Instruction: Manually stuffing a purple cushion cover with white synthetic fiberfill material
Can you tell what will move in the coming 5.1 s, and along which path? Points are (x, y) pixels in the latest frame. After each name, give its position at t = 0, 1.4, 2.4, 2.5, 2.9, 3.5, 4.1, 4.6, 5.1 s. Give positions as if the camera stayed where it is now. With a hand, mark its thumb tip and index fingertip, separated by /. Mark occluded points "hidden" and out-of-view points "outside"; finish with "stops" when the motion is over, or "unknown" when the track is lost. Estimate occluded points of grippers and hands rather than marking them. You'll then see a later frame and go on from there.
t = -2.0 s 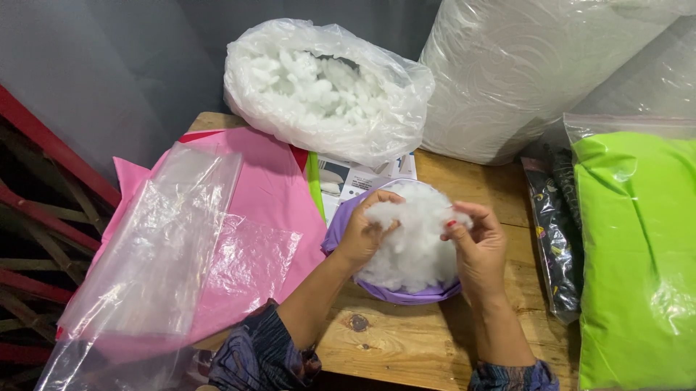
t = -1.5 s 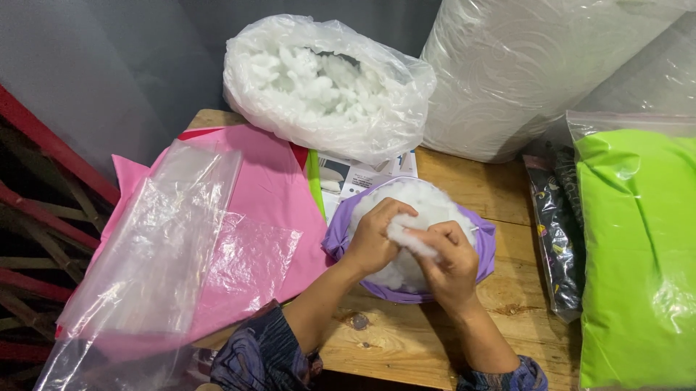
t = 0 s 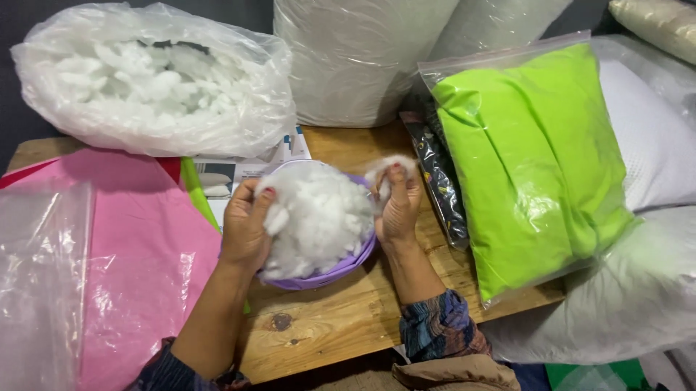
white fiberfill mound: (315, 217) (304, 221) (304, 223) (305, 223) (305, 224) (308, 223) (302, 223) stops
left hand: (271, 187)/(269, 190) (282, 190)/(284, 201) (280, 196)/(282, 189) (267, 193)/(269, 180) (284, 216)/(272, 170) (284, 222)/(283, 178) (265, 193)/(260, 174) (263, 193)/(254, 188) (293, 207)/(280, 199)
right hand: (395, 161)/(393, 174) (327, 198)/(331, 199) (374, 167)/(381, 161) (393, 165)/(396, 162) (330, 204)/(342, 190) (358, 175)/(360, 181) (322, 211)/(325, 201) (334, 204)/(332, 186) (305, 222)/(305, 209)

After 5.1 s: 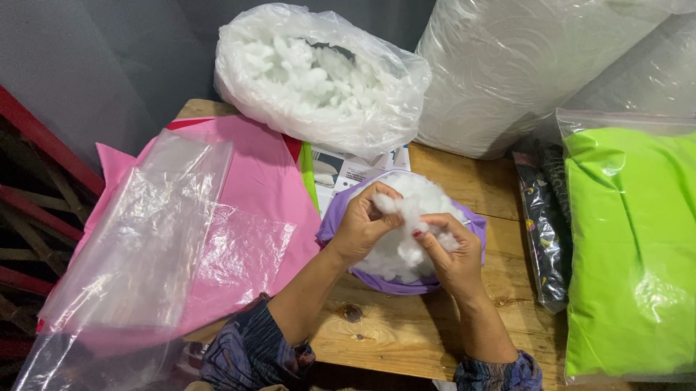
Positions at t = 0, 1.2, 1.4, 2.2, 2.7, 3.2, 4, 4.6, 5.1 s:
left hand: (408, 214)/(397, 203) (394, 200)/(394, 191) (407, 209)/(405, 203) (389, 203)/(404, 201) (412, 231)/(415, 211) (416, 240)/(415, 204) (390, 204)/(380, 209) (406, 262)/(399, 222) (396, 253)/(396, 233)
right hand: (414, 231)/(417, 219) (479, 211)/(478, 193) (435, 224)/(440, 196) (435, 219)/(438, 214) (434, 216)/(436, 194) (457, 209)/(455, 200) (506, 198)/(516, 195) (452, 220)/(444, 207) (404, 214)/(403, 207)

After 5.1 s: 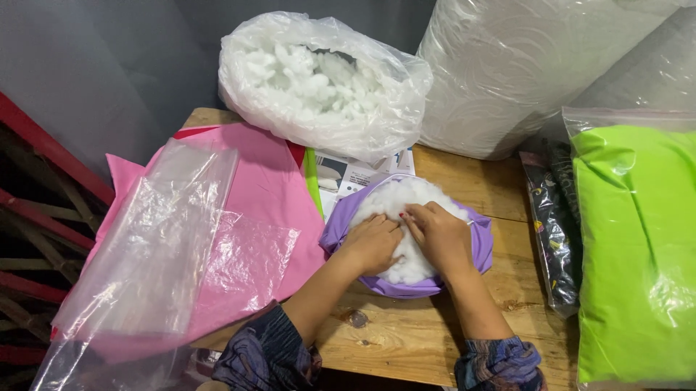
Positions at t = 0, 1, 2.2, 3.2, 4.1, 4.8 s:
left hand: (399, 257)/(398, 236) (442, 251)/(440, 212) (407, 216)/(400, 215) (355, 221)/(345, 212) (411, 235)/(420, 201) (384, 229)/(394, 207)
right hand: (405, 218)/(405, 211) (501, 209)/(485, 180) (462, 214)/(469, 195) (392, 243)/(395, 227) (411, 245)/(413, 214) (429, 233)/(423, 226)

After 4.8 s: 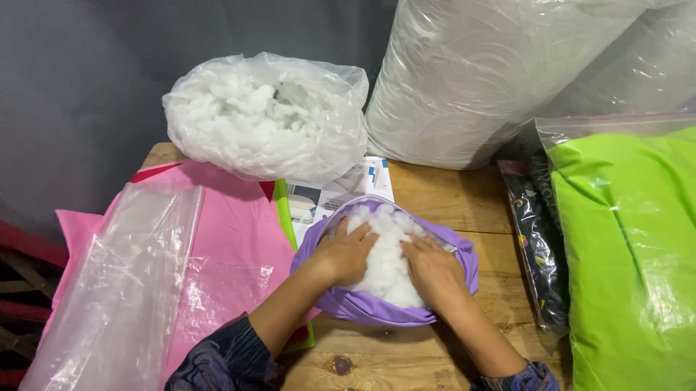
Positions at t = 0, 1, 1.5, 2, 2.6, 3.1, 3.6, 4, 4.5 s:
left hand: (363, 262)/(372, 235) (389, 286)/(385, 245) (389, 283)/(386, 241) (393, 274)/(388, 241) (396, 271)/(390, 232) (383, 358)/(377, 305) (389, 304)/(375, 280) (382, 280)/(377, 247) (393, 269)/(390, 232)
right hand: (410, 261)/(403, 252) (401, 239)/(394, 220) (389, 247)/(388, 236) (397, 216)/(400, 195) (415, 243)/(409, 227) (401, 329)/(411, 321) (417, 252)/(415, 250) (393, 270)/(388, 242) (407, 260)/(403, 229)

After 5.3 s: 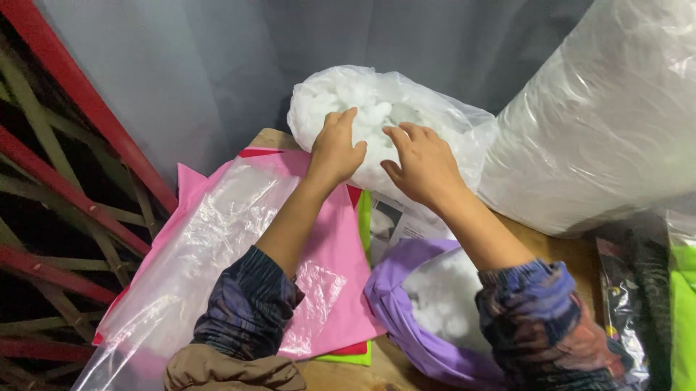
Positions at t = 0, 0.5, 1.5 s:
handful of white fiberfill: (372, 125) (368, 137) (432, 102)
left hand: (361, 146)/(353, 111) (353, 157)/(356, 149) (381, 118)/(388, 105)
right hand: (388, 164)/(386, 131) (371, 170)/(375, 160) (443, 123)/(452, 105)

